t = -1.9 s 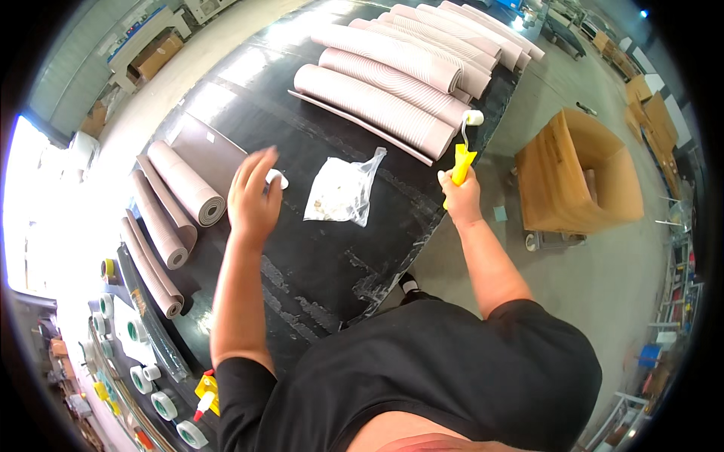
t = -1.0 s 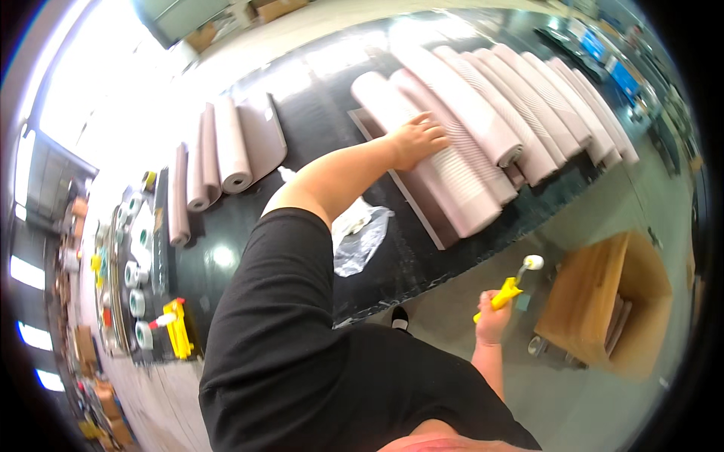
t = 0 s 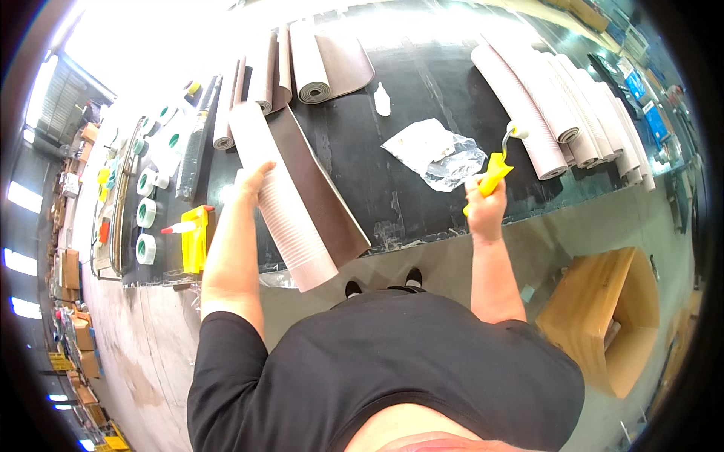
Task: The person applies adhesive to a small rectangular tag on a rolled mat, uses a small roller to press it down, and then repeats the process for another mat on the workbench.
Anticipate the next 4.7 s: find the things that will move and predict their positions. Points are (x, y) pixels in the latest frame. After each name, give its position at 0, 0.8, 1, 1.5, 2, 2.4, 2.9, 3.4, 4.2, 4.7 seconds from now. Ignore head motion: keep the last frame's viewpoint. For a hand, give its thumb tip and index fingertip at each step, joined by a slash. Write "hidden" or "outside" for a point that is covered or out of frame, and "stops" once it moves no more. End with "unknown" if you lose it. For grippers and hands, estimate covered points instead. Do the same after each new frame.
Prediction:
pink and brown rolled mat: (288, 194) (300, 198) (301, 198) (300, 197) (292, 201) (309, 192) (309, 192) (309, 192) (309, 192) (299, 198)
small yellow-handled roller: (496, 172) (485, 171) (485, 168) (485, 168) (485, 168) (485, 168) (485, 168) (514, 166) (391, 179) (391, 179)
small white rectangular tag: hidden hidden hidden hidden (458, 161) (340, 205) (336, 198) (322, 177) (358, 159) (346, 186)
left hand: (276, 161)/(269, 165) (326, 233)/(344, 205) (320, 236)/(349, 213) (337, 235)/(350, 208) (297, 204)/(262, 181) (324, 193)/(325, 182) (330, 200)/(327, 185) (316, 173)/(320, 171) (352, 159)/(355, 157) (324, 208)/(323, 186)
right hand: (471, 183)/(479, 181) (484, 173)/(491, 163) (446, 162)/(447, 158) (445, 152)/(446, 149) (461, 166)/(462, 164) (355, 202)/(349, 197) (391, 185)/(394, 168) (496, 180)/(505, 182) (354, 180)/(361, 173) (347, 186)/(347, 188)

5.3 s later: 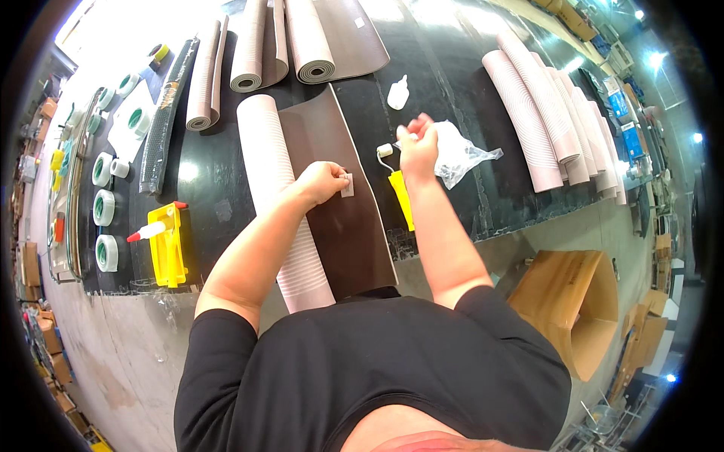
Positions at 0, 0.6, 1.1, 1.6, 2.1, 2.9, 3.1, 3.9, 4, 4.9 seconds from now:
small white rectangular tag: (346, 185) (346, 168) (355, 153) stops
white glue bottle: (398, 94) (405, 81) (373, 202) (382, 171) (379, 164) (372, 177) (375, 178) (376, 177) (376, 178) (377, 184)
left hand: (346, 181)/(344, 181) (351, 165)/(346, 168) (355, 152)/(355, 155) (356, 146)/(354, 151) stops
right hand: (395, 130)/(414, 119) (401, 89)/(403, 89) (390, 201)/(376, 198) (402, 172)/(389, 168) (388, 166)/(383, 162) (364, 181)/(365, 177) (366, 182)/(367, 177) (366, 182)/(367, 178) (366, 182)/(367, 178) (365, 188)/(366, 186)

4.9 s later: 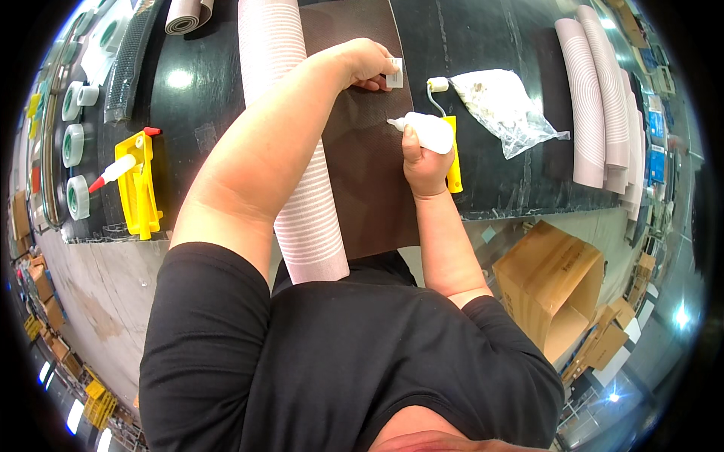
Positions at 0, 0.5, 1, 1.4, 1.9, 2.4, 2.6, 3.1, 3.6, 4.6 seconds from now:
white glue bottle: (428, 131) (433, 140) (425, 126) (429, 128) (432, 129) (431, 137) (432, 140) (437, 147) (425, 145) (433, 147)
right hand: (406, 129)/(406, 125) (412, 135)/(410, 129) (404, 125)/(409, 117) (409, 124)/(414, 116) (412, 126)/(417, 119) (410, 133)/(419, 126) (412, 136)/(422, 130) (412, 141)/(422, 135) (402, 142)/(414, 133) (409, 144)/(417, 136)

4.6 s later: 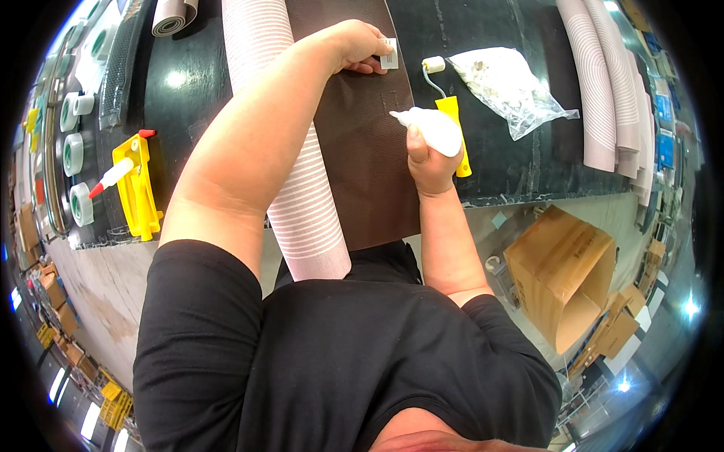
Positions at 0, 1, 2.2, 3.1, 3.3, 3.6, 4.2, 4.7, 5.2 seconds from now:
white glue bottle: (434, 130) (436, 123) (430, 97) (428, 104) (425, 102) (428, 101) (433, 102) (426, 104) (419, 103)
right hand: (409, 128)/(417, 119) (414, 119)/(422, 113) (415, 97)/(421, 89) (411, 104)/(425, 97) (408, 103)/(424, 96) (408, 101)/(427, 93) (414, 101)/(433, 95) (406, 105)/(425, 95) (399, 106)/(421, 92)

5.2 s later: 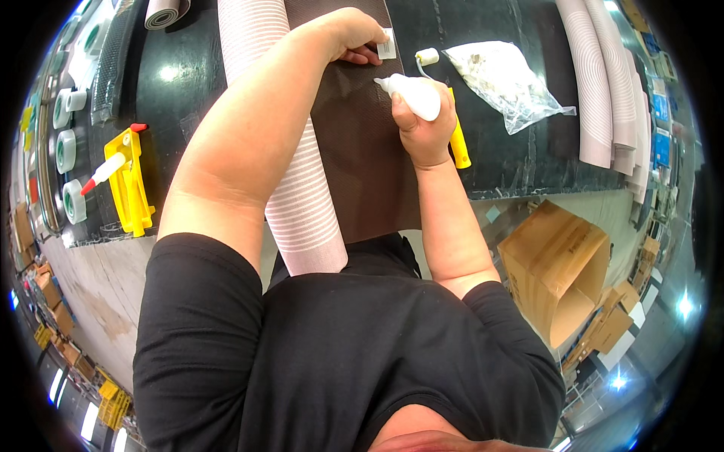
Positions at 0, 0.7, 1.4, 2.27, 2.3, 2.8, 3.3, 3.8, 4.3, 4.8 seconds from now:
small white rectangular tag: (386, 44) (385, 45) (382, 55) (382, 114) (382, 116) (371, 106) (375, 94) (381, 93) stops
white glue bottle: (415, 95) (533, 155) (526, 142) (535, 148) stops
left hand: (389, 39)/(387, 40) (385, 40)/(385, 42) (380, 48)/(377, 51) (378, 103)/(375, 103) (379, 106)/(376, 106) (363, 100)/(355, 93) (367, 89)/(360, 87) (368, 86)/(362, 82) (369, 85)/(361, 83) (368, 90)/(357, 75)
right hand: (395, 98)/(417, 84) (541, 172)/(533, 146) (512, 137)/(531, 142) (385, 137)/(392, 124) (385, 136)/(392, 123) (385, 133)/(390, 129) (386, 135)/(390, 129) (383, 130)/(382, 112) stops

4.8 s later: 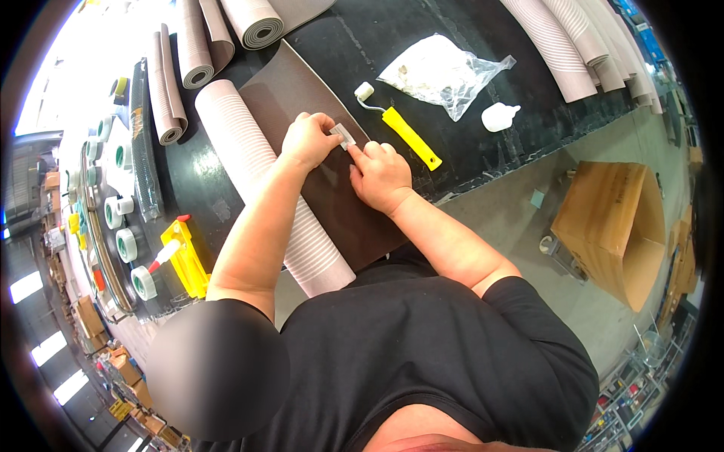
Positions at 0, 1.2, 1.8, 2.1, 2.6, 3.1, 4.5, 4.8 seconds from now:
small yellow-handled roller: (397, 122) (398, 120) (374, 163) (367, 156) (372, 151) (371, 153) (373, 170) (363, 154)
left hand: (338, 138)/(327, 130) (327, 111)/(344, 100) (339, 97)/(345, 85) stops
right hand: (356, 168)/(352, 152) (415, 152)/(422, 126) (400, 195)/(389, 164) (387, 186)/(379, 159) (393, 182)/(384, 152) (388, 182)/(381, 154) (393, 202)/(387, 171) (380, 183)/(376, 157)

